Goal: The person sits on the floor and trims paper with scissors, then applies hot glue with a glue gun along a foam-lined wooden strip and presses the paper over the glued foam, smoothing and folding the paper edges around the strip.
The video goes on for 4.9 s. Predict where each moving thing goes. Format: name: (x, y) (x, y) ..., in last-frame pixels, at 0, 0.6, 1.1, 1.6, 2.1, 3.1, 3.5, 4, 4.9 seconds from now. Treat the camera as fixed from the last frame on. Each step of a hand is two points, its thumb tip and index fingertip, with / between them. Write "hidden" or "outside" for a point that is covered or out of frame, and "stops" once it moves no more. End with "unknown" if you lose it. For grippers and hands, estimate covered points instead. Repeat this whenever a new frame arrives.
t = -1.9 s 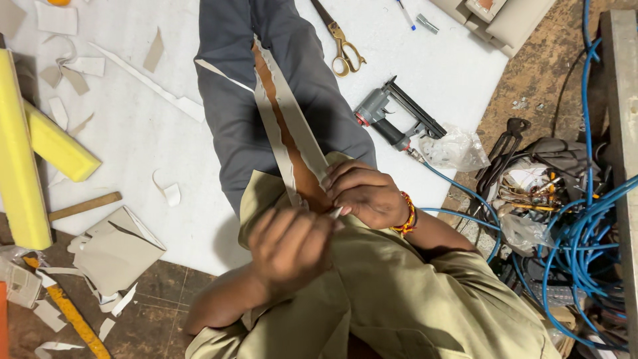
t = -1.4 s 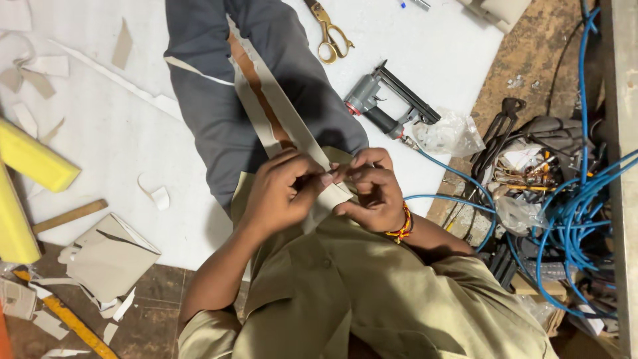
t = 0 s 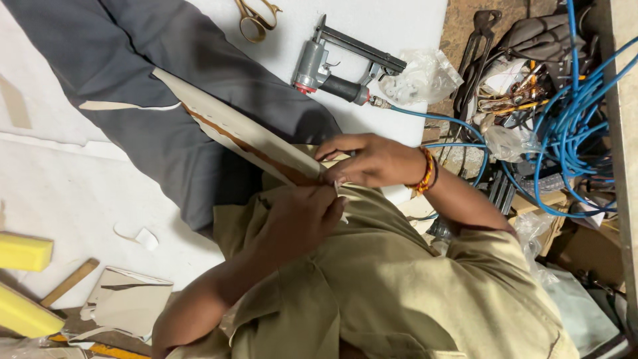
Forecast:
wooden strip wrapped in beige covering: (247, 135) (245, 141) (242, 141) (239, 130) (239, 129) (222, 99) (250, 105) (253, 99) (243, 95)
grey pneumatic staple gun: (341, 66) (341, 66) (341, 66) (341, 66) (341, 66) (341, 66) (341, 66) (341, 66) (354, 63)
left hand: (344, 202)/(331, 202) (353, 217)/(338, 223) (325, 220)/(309, 222) (319, 205)/(306, 200) (329, 208)/(320, 205) (316, 140)/(296, 135) (336, 125)/(316, 128) (349, 122)/(329, 127) (357, 102)/(334, 107)
right hand: (340, 181)/(331, 178) (356, 205)/(357, 192) (333, 207)/(328, 192) (331, 198)/(332, 180) (339, 200)/(334, 191) (330, 143)/(327, 128) (359, 118)/(359, 124) (371, 95)/(367, 107) (344, 92)/(357, 73)

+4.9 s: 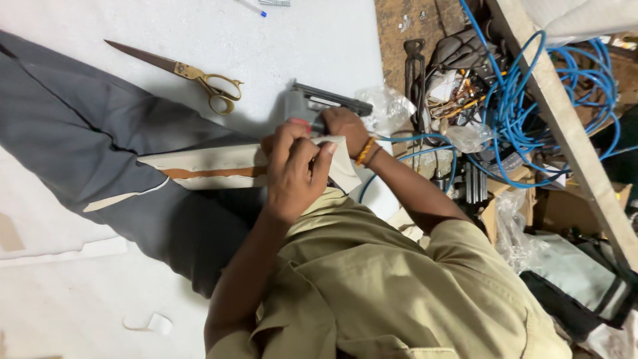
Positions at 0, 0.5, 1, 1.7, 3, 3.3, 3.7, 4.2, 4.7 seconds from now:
wooden strip wrapped in beige covering: (234, 168) (230, 164) (225, 166) (225, 165) (225, 156) (184, 166) (183, 233) (148, 204) (128, 189)
grey pneumatic staple gun: (317, 110) (434, 168) (397, 182) (383, 159) (319, 90) stops
left hand: (333, 147)/(315, 156) (338, 129)/(324, 138) (341, 137)/(326, 144) (338, 137)/(325, 141) (319, 158)/(306, 111) (222, 160)/(152, 162) (250, 288)/(187, 351) (275, 255)/(267, 318) (268, 230)/(252, 220)
right hand: (314, 135)/(322, 116) (436, 194)/(445, 161) (416, 212)/(403, 173) (414, 176)/(400, 154) (285, 147)/(284, 111) (193, 184)/(165, 133) (122, 152)/(72, 161) (124, 137)/(90, 129) (113, 176)/(108, 201)

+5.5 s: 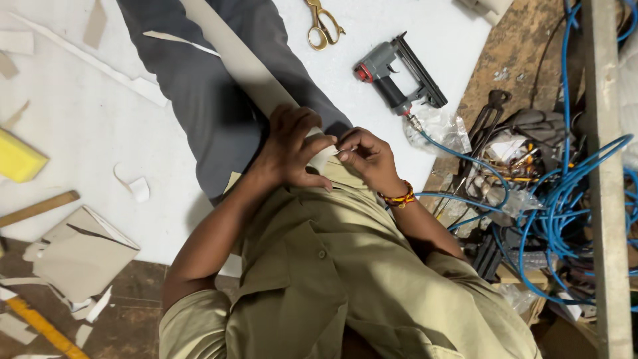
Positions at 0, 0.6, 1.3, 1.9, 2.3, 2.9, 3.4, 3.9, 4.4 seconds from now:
wooden strip wrapped in beige covering: (254, 78) (250, 71) (252, 59) (256, 61) (261, 77) (253, 75) (247, 71) (235, 125) (178, 126)
left hand: (330, 178)/(331, 138) (321, 163)/(334, 152) (325, 155)/(325, 150) (324, 157)/(327, 151) (326, 175)/(328, 157) (315, 163)/(311, 142) (315, 146)/(292, 125) (251, 222)/(238, 158) (187, 164)/(155, 112)
right hand: (340, 156)/(342, 150) (337, 157)/(350, 156) (331, 160)/(340, 154) (334, 162)/(345, 150) (332, 164)/(338, 158) (321, 154)/(326, 141) (310, 129)/(307, 127) (264, 199)/(271, 184) (188, 158)/(218, 157)

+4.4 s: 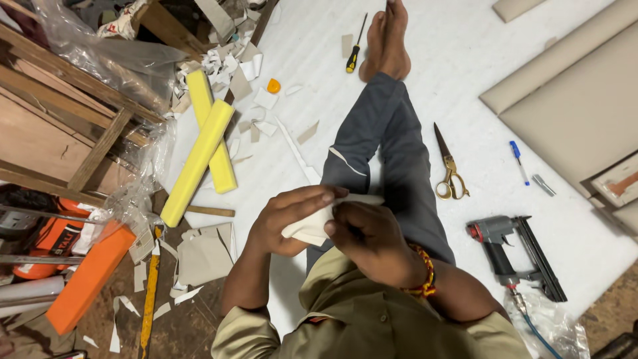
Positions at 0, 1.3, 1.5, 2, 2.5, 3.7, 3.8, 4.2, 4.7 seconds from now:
wooden strip wrapped in beige covering: (334, 207) (352, 178) (355, 177) (352, 178) (351, 175) (344, 177) stops
grey pneumatic staple gun: (511, 251) (511, 251) (511, 251) (511, 251) (513, 247) (393, 188) stops
left hand: (324, 229)/(331, 196) (341, 192)/(366, 164) (337, 190)/(369, 163) (329, 192)/(355, 154) (318, 185)/(340, 149) stops
right hand: (329, 226)/(343, 233) (364, 175)/(369, 181) (364, 172)/(370, 176) (369, 178)/(368, 184) (470, 243)/(505, 245) (391, 224)/(394, 212) stops

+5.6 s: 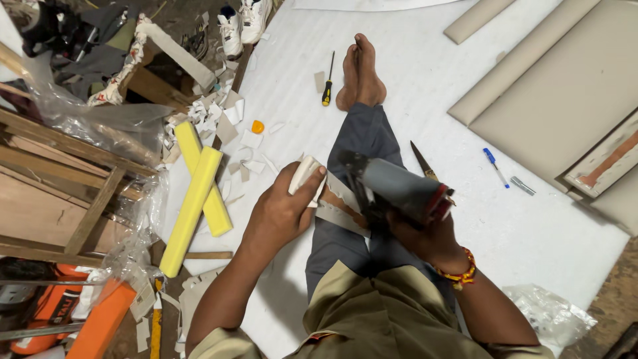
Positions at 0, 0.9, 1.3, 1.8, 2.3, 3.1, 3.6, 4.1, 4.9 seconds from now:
wooden strip wrapped in beige covering: (334, 199) (324, 196) (323, 195) (323, 193) (324, 191) (330, 197) (300, 182) (247, 231) (382, 183)
grey pneumatic staple gun: (391, 189) (376, 212) (379, 210) (378, 208) (376, 215) (493, 215) (488, 249) stops
brass-handled scissors: (426, 168) (426, 168) (426, 168) (426, 168) (426, 168) (426, 168) (426, 168) (428, 170) (467, 221)
left hand: (310, 202)/(322, 169) (316, 194)/(321, 175) (318, 196)/(318, 180) (317, 194)/(320, 179) (319, 191)/(323, 171) (315, 194)/(312, 172) (266, 176)/(256, 149) (139, 265)/(121, 255) (362, 247)/(363, 236)
right hand: (389, 220)/(396, 196) (385, 248)/(387, 231) (384, 247)/(387, 230) (387, 247)/(386, 234) (379, 251)/(382, 232) (479, 238)/(502, 222) (464, 245)/(472, 243) (429, 196)/(435, 189) (468, 269)/(479, 267)

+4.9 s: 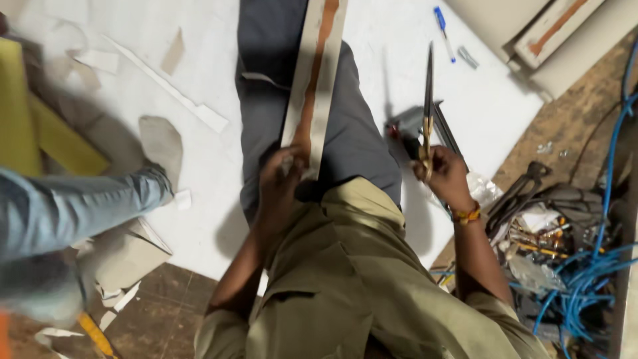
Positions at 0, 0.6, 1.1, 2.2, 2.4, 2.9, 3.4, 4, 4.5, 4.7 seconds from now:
brass-handled scissors: (428, 125) (395, 199) (393, 193) (378, 183) (366, 180) (373, 182) (361, 175) (356, 167) (420, 96) (415, 73)
small beige offcut: hidden hidden hidden hidden hidden hidden (311, 149) (316, 153) (170, 67) (168, 61)
left hand: (303, 165)/(300, 149) (316, 158)/(314, 155) (315, 151)/(315, 150) (323, 149)/(321, 151) (326, 146)/(324, 149) (311, 141)/(299, 127) (299, 150)/(304, 145) (306, 143)/(308, 140) (207, 90)/(198, 67) (277, 119)/(273, 116)
right hand: (412, 163)/(420, 158) (395, 220)/(420, 212) (397, 209)/(422, 197) (388, 198)/(413, 188) (381, 191)/(403, 184) (382, 197)/(407, 184) (373, 187)/(397, 175) (374, 172)/(399, 170) (410, 110)/(425, 124) (402, 76)/(423, 92)

